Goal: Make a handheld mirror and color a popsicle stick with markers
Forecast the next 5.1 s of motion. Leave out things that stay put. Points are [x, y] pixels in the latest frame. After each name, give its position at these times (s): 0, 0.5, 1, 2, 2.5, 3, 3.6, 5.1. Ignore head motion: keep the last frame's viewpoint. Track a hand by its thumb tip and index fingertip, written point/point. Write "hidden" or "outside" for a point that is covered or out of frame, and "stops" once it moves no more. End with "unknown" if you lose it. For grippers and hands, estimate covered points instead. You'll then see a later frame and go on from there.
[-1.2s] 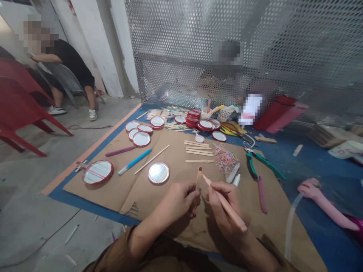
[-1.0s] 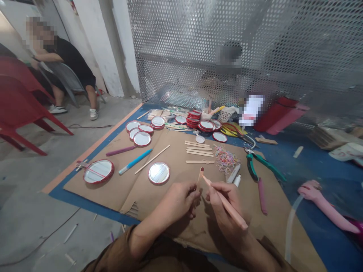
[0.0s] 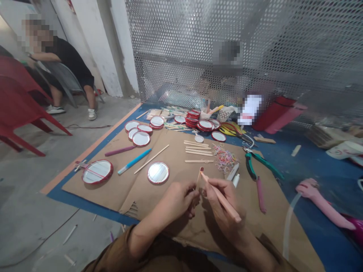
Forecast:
peach marker: [222, 198] [222, 200] [222, 198] [224, 198] [225, 198] [222, 200] [221, 200] [243, 188]
long translucent glue stick: [286, 225] [286, 225] [286, 225] [286, 225] [286, 225] [286, 225] [286, 225] [311, 201]
right hand: [206, 187]/[208, 183] [206, 188]/[206, 184] [207, 188]/[207, 184] [209, 187]/[210, 183] [209, 187]/[211, 183] [208, 188]/[207, 184] [207, 188]/[206, 184] [265, 196]/[252, 181]

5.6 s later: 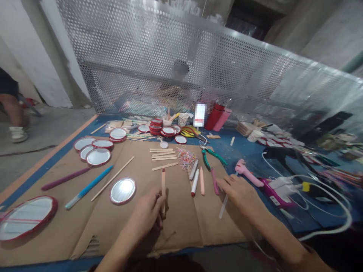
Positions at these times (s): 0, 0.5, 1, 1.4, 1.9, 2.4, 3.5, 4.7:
purple pen: [215, 181] [230, 195] [197, 207] [188, 209] [187, 206] [186, 207] [190, 205] [182, 205]
left hand: [165, 195]/[164, 205] [166, 195]/[165, 206] [166, 201]/[165, 214] [167, 203]/[161, 214] [167, 203]/[161, 214] [166, 204]/[161, 214] [166, 202]/[162, 213] [166, 203]/[165, 213]
right hand: [228, 184]/[218, 185] [216, 182]/[217, 185] [184, 194]/[184, 193] [174, 199]/[175, 194] [175, 197]/[174, 193] [174, 197]/[174, 194] [179, 194]/[179, 192] [172, 196]/[171, 191]

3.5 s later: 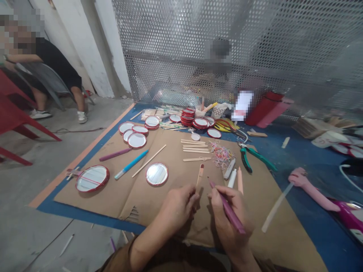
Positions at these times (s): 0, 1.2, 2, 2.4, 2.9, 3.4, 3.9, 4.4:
purple pen: [227, 207] [220, 205] [223, 206] [221, 207] stops
right hand: [215, 191]/[214, 189] [207, 192]/[207, 187] [210, 193]/[211, 188] [206, 193]/[207, 189] stops

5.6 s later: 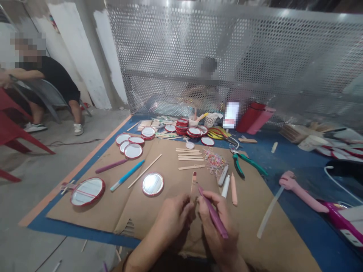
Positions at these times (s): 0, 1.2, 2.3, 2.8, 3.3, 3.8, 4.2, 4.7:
purple pen: [213, 213] [210, 216] [214, 217] [214, 217] [214, 217] [213, 215] [213, 219] [214, 221]

